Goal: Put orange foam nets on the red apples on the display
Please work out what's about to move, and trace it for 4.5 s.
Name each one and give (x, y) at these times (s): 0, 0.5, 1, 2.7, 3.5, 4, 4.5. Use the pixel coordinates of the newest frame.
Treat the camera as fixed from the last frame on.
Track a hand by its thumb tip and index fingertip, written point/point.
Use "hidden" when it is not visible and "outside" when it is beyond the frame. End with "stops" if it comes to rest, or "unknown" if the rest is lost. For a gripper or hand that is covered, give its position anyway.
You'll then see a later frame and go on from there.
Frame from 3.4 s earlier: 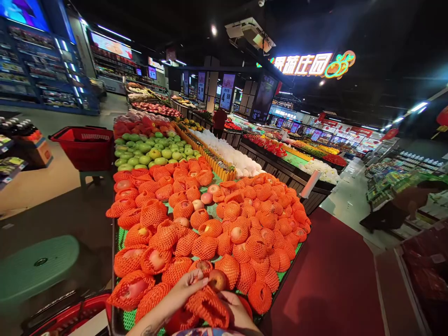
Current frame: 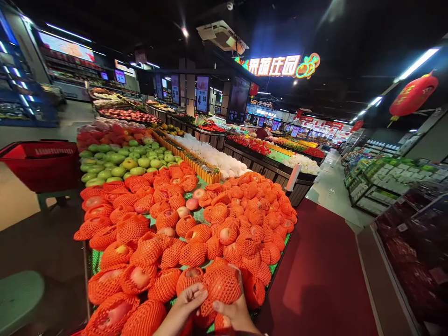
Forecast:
red apple: (224, 284) (209, 296) (200, 283) hidden (202, 216) stops
orange foam net: (223, 286) (208, 299) (200, 283) hidden (202, 218) stops
left hand: (208, 291)/(208, 295) (208, 324)/(204, 272) (203, 303)/(196, 267) unknown

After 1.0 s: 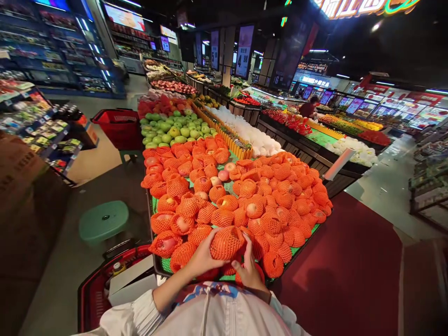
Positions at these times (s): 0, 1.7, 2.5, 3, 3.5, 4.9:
red apple: (227, 244) hidden (231, 189) stops
orange foam net: (227, 244) hidden (231, 190) stops
red apple: (223, 175) (223, 175) (226, 174) (229, 173) hidden (234, 244)
right hand: (230, 258)/(243, 235) (232, 253)/(232, 240) (233, 255)/(234, 235) (233, 248)/(233, 238) (250, 239)/(247, 233) unknown

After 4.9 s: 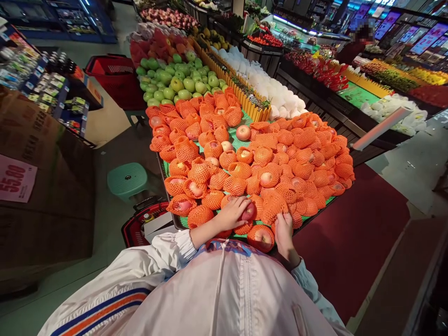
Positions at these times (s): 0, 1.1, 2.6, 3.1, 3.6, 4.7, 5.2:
red apple: (247, 211) (246, 215) (247, 212) (247, 212) (245, 219) (235, 221) (242, 221)
orange foam net: hidden (259, 215) (251, 232) (251, 235) (244, 220) (238, 222) (241, 224)
left hand: (248, 222)/(252, 202) (247, 220)/(256, 205) (241, 219)/(239, 218) (247, 231)/(248, 223) (240, 209)/(236, 209) unknown

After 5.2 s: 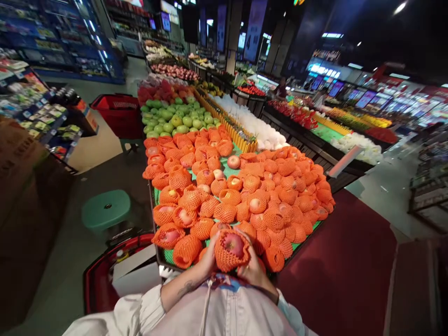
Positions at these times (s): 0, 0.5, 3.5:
red apple: (232, 248) (244, 245) (231, 170)
orange foam net: (231, 252) (243, 247) (231, 170)
red apple: (234, 161) (234, 161) (243, 150)
left hand: (222, 230)/(233, 232) (233, 232)/(232, 240) (243, 144)/(244, 147)

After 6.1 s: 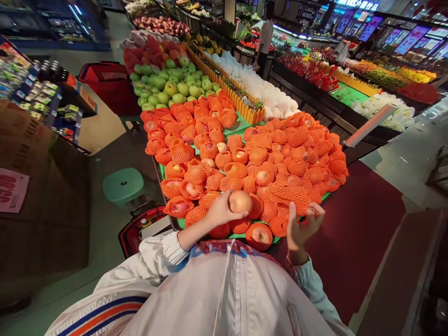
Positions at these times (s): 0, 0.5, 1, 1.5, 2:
red apple: (240, 203) (244, 212) (238, 211) (235, 213) (242, 211)
orange foam net: (291, 195) (278, 209) (262, 239) (249, 229) (243, 211)
left hand: (248, 214)/(239, 195) (246, 229)/(248, 201) (252, 230)/(251, 222) (245, 233)/(246, 225) (233, 198)/(233, 202)
right hand: (292, 203)/(297, 211) (285, 206)/(285, 213) (262, 215)/(258, 218) (252, 215)/(256, 212) (249, 198)/(251, 199)

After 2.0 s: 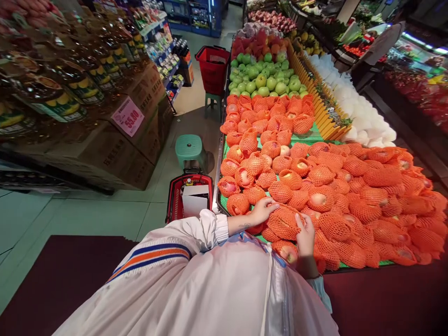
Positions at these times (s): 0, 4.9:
red apple: (283, 222) (324, 130)
orange foam net: (283, 223) (323, 132)
left hand: (280, 205)/(278, 209) (313, 142)/(328, 125)

